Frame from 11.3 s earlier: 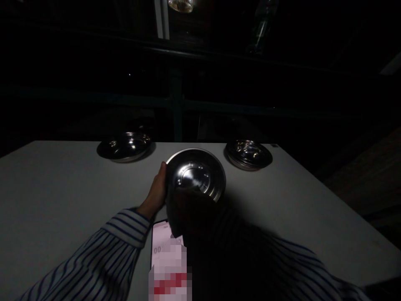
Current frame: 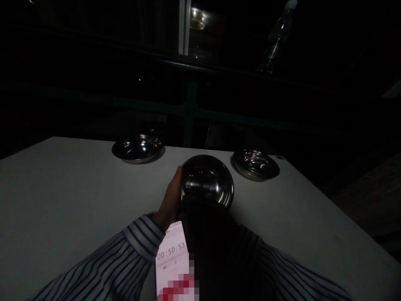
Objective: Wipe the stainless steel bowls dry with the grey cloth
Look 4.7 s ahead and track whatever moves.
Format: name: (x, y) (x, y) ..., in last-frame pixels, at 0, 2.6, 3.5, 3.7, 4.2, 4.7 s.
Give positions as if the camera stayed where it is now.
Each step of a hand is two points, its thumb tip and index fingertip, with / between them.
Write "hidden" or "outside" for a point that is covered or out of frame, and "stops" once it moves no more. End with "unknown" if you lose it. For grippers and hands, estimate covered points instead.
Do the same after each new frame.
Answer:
stainless steel bowl: (207, 185) (210, 196) (213, 198) (213, 198) (214, 194) (207, 193)
grey cloth: hidden (225, 181) (202, 186) (202, 182) (201, 189) (195, 188)
left hand: (182, 167)/(195, 174) (192, 179)/(189, 184) (195, 187)/(197, 182) (182, 178)/(183, 173) (191, 181)/(193, 192) (186, 183)/(192, 186)

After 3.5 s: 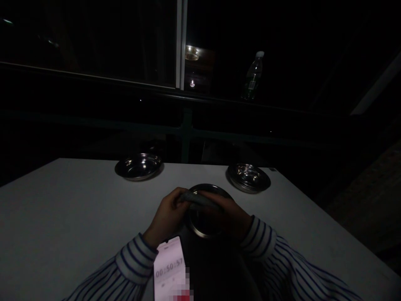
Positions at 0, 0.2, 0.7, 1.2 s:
stainless steel bowl: (209, 211) (209, 211) (208, 207) (202, 206)
left hand: (191, 202)/(193, 197) (180, 194)/(181, 189) (189, 196)/(191, 207) (184, 198)/(189, 201)
right hand: (202, 210)/(195, 194) (211, 204)/(201, 194) (205, 216)/(199, 209) (199, 213)/(194, 209)

